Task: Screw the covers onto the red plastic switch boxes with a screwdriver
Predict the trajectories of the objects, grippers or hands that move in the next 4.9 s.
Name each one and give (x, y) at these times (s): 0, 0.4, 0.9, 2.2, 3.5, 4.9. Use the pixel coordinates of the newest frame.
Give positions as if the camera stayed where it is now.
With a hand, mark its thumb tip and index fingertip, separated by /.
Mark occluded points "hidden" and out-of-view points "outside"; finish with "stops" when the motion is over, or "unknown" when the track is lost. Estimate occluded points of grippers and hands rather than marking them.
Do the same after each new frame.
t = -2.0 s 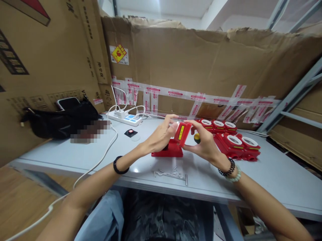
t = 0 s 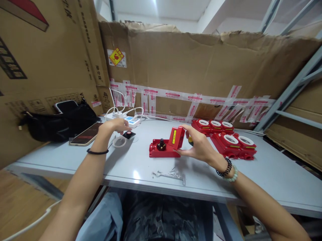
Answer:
red switch box cover with yellow label: (176, 138) (182, 131) (165, 132) (167, 137) (153, 120) (150, 119)
red switch box base with black knob: (164, 150) (164, 150) (164, 150) (164, 150) (152, 127) (149, 126)
green and yellow screwdriver: (191, 141) (195, 137) (194, 135) (187, 143) (192, 138) hidden
left hand: (134, 131)/(127, 131) (170, 139)/(173, 117) (162, 143)/(171, 122) (168, 128)/(169, 123) (157, 123)/(150, 117) unknown
right hand: (178, 150)/(178, 127) (178, 145)/(183, 122) (179, 144)/(183, 121) (177, 140)/(176, 145) (185, 136)/(184, 135) (220, 138)/(225, 132)

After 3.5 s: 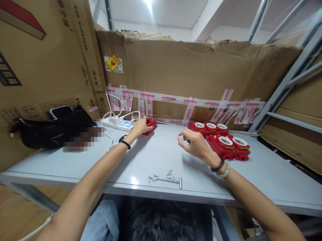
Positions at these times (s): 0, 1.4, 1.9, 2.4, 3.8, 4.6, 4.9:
red switch box with white ring: (223, 146) (223, 147) (217, 150) (185, 150) (160, 139) (160, 133) (159, 133)
green and yellow screwdriver: (187, 141) hidden (236, 150) (190, 142) (200, 140) (202, 128) (202, 128)
right hand: (180, 138)/(179, 138) (215, 139)/(220, 134) (212, 146)/(214, 140) (182, 151)/(183, 142) (189, 126)/(190, 128) (211, 121)/(219, 117) (211, 121)/(219, 117)

